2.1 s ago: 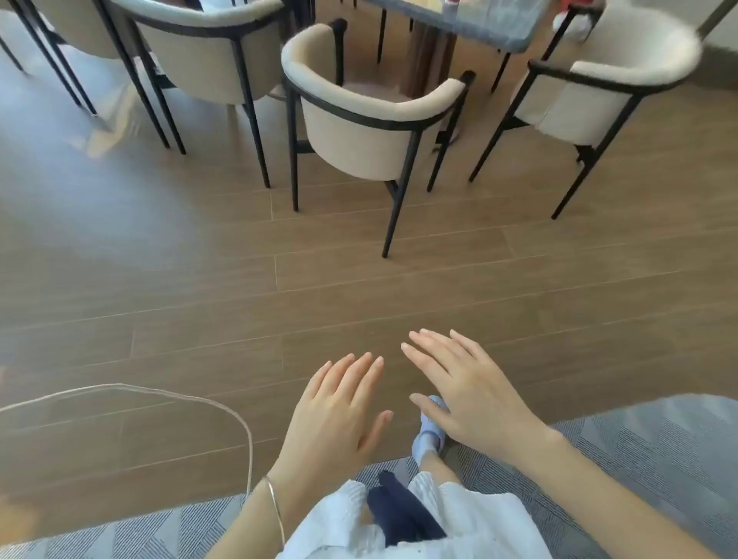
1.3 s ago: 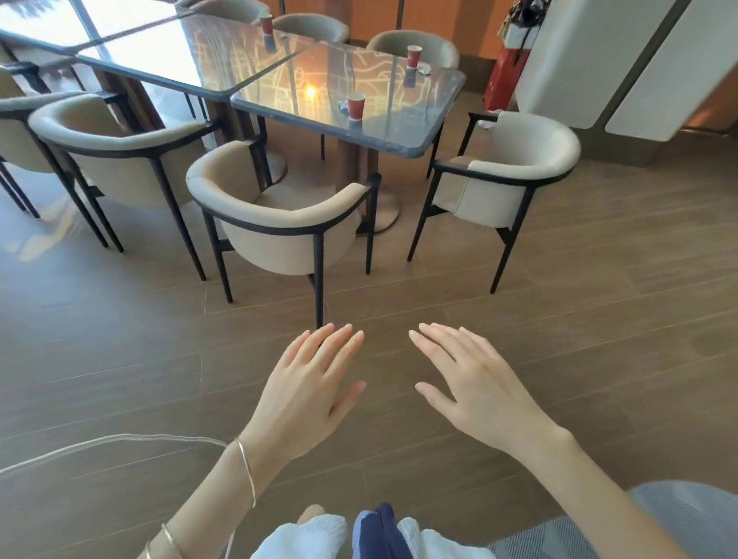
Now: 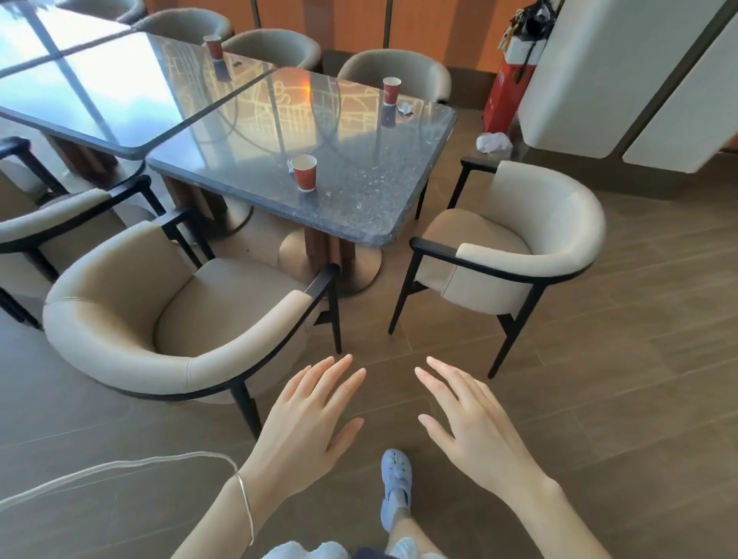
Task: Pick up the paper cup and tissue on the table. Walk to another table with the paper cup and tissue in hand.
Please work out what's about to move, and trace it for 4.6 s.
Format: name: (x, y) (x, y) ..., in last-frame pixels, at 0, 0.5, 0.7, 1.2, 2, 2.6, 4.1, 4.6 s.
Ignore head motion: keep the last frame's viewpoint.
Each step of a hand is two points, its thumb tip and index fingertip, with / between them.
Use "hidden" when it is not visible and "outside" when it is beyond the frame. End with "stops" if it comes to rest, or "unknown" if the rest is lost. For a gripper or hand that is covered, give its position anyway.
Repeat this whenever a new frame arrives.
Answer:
red paper cup: (304, 173) (304, 173) (304, 173) (304, 173) (304, 173) (309, 177) (457, 237) (582, 283)
crumpled white tissue: (291, 165) (291, 165) (291, 165) (291, 165) (291, 165) (295, 172) (501, 245) (645, 290)
left hand: (359, 420)/(358, 374) (393, 271)/(383, 245) (381, 251)/(371, 232) (330, 168)/(322, 153) (317, 151)/(300, 141) (318, 170)/(301, 160) (454, 244)/(469, 217) (592, 294)/(599, 260)
right hand: (424, 416)/(420, 370) (436, 267)/(428, 237) (420, 249)/(410, 225) (368, 166)/(360, 149) (327, 147)/(318, 140) (303, 172)/(296, 169) (500, 239)/(501, 230) (652, 287)/(651, 275)

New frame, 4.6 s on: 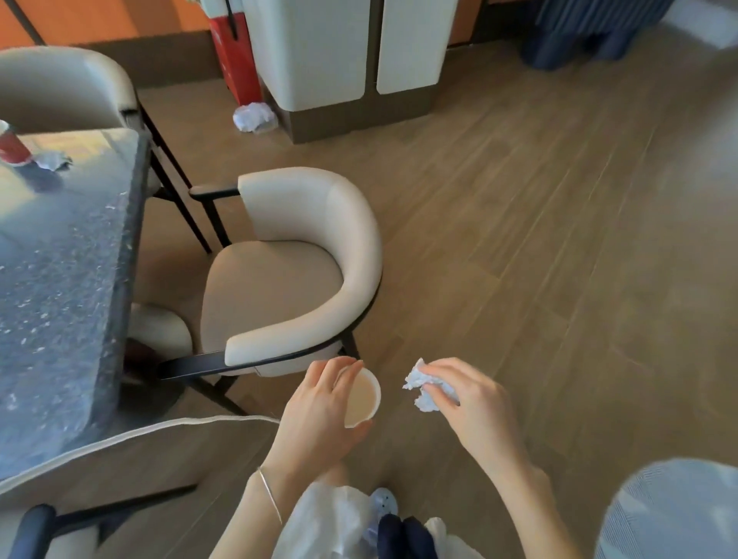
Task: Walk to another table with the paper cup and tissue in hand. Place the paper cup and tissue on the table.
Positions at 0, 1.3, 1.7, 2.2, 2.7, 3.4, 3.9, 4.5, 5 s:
red paper cup: (361, 396) (411, 163) (412, 115) (352, 93) (283, 76) (201, 63) (132, 93) (84, 139) (82, 148)
crumpled white tissue: (427, 385) (450, 138) (437, 89) (371, 60) (293, 34) (190, 17) (117, 50) (57, 120) (56, 120)
left hand: (371, 435)/(361, 369) (431, 159)/(408, 139) (431, 107)/(404, 94) (368, 83)/(342, 74) (299, 65)/(270, 58) (218, 49)/(189, 48) (140, 74)/(108, 78) (88, 120)/(55, 129) (87, 130)/(55, 140)
right hand: (430, 388)/(423, 373) (451, 139)/(446, 130) (439, 89)/(432, 83) (372, 59)/(366, 55) (294, 33)/(288, 29) (190, 15)/(182, 13) (118, 48)/(110, 47) (48, 116)/(42, 118) (72, 152)/(62, 155)

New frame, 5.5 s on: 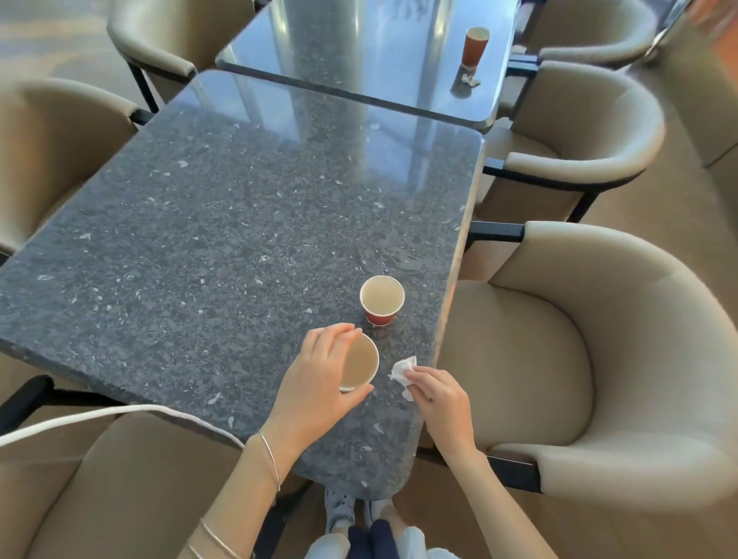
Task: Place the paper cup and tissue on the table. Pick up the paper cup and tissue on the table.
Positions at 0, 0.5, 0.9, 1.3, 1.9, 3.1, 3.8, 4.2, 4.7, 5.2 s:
red paper cup: (359, 361) (393, 285) (383, 312) (378, 377) (427, 443) outside outside outside outside outside
crumpled white tissue: (405, 375) (438, 326) (438, 329) (426, 372) (496, 470) outside outside outside outside outside
left hand: (372, 385)/(359, 329) (407, 307)/(392, 255) (395, 328)/(381, 288) (381, 394)/(385, 344) (427, 469)/(450, 408) outside outside outside outside outside
right hand: (410, 391)/(406, 377) (439, 342)/(434, 320) (442, 339)/(438, 310) (424, 384)/(423, 362) (493, 483)/(497, 459) outside outside outside outside outside

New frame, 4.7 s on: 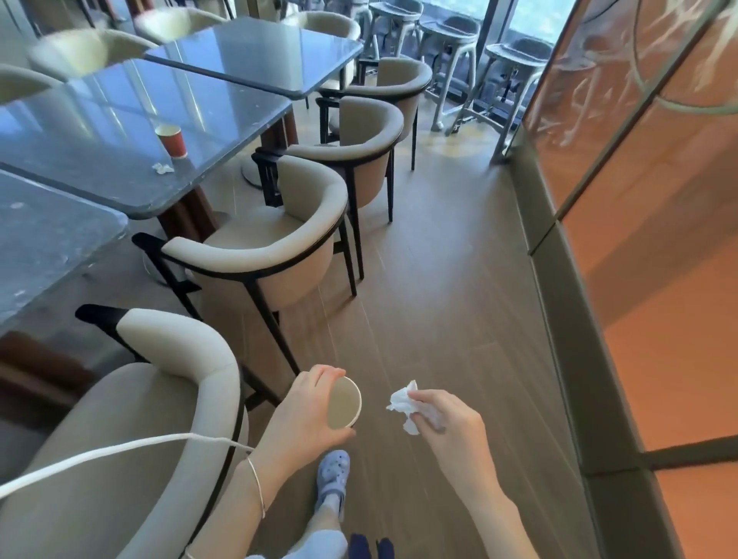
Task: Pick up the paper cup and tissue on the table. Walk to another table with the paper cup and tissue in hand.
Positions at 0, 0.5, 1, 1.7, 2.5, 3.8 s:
red paper cup: (344, 402) (311, 260) (272, 204) (240, 155) (142, 159) (153, 101)
crumpled white tissue: (411, 406) (363, 249) (324, 185) (275, 133) (155, 146) (195, 137)
left hand: (358, 428)/(347, 370) (327, 274)/(309, 237) (287, 212)/(266, 185) (254, 159)/(227, 143) (156, 161)/(127, 151) (167, 107)/(143, 88)
right hand: (416, 419)/(407, 399) (367, 259)/(360, 243) (329, 191)/(320, 181) (279, 136)/(270, 130) (161, 150)/(154, 145) (201, 139)/(195, 136)

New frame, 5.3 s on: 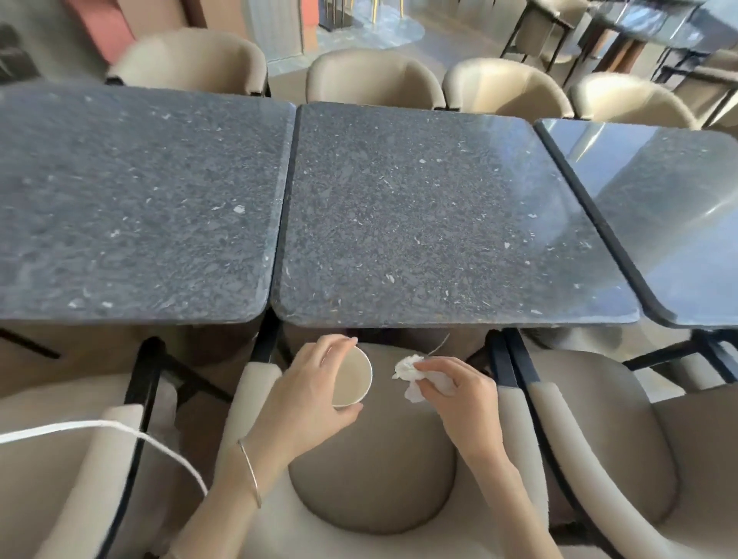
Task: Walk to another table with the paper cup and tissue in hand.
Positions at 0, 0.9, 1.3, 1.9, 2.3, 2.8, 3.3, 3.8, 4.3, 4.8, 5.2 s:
red paper cup: (351, 376) outside outside hidden hidden hidden hidden hidden hidden outside outside
crumpled white tissue: (417, 376) outside outside hidden hidden hidden hidden hidden outside outside outside
left hand: (362, 406)/(357, 340) outside outside unknown
right hand: (419, 385)/(414, 370) outside outside unknown

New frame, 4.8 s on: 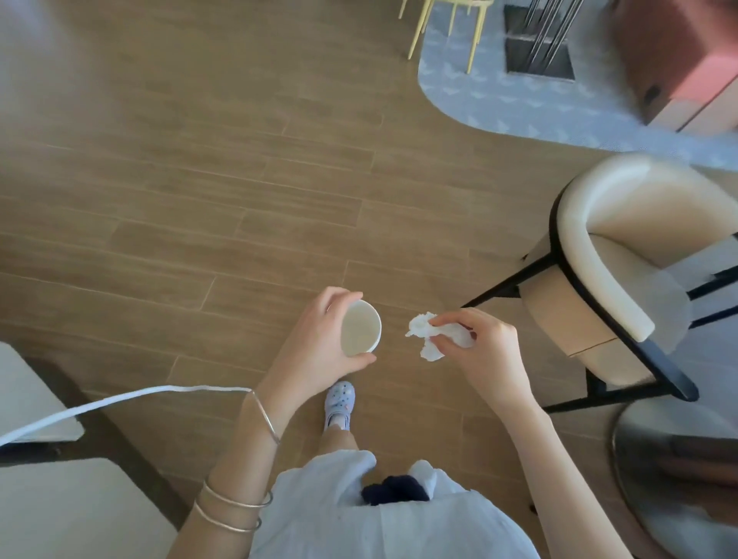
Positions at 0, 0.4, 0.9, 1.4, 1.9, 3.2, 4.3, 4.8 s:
red paper cup: (360, 328) (357, 193) (399, 102) (450, 30) outside outside outside outside
crumpled white tissue: (434, 334) (415, 199) (444, 111) (490, 37) outside outside outside outside
left hand: (376, 357)/(363, 292) (366, 215)/(365, 167) (407, 118)/(406, 84) (456, 43)/(458, 14) outside outside outside outside
right hand: (439, 339)/(433, 325) (417, 204)/(414, 190) (445, 117)/(443, 104) (491, 42)/(490, 30) outside outside outside outside

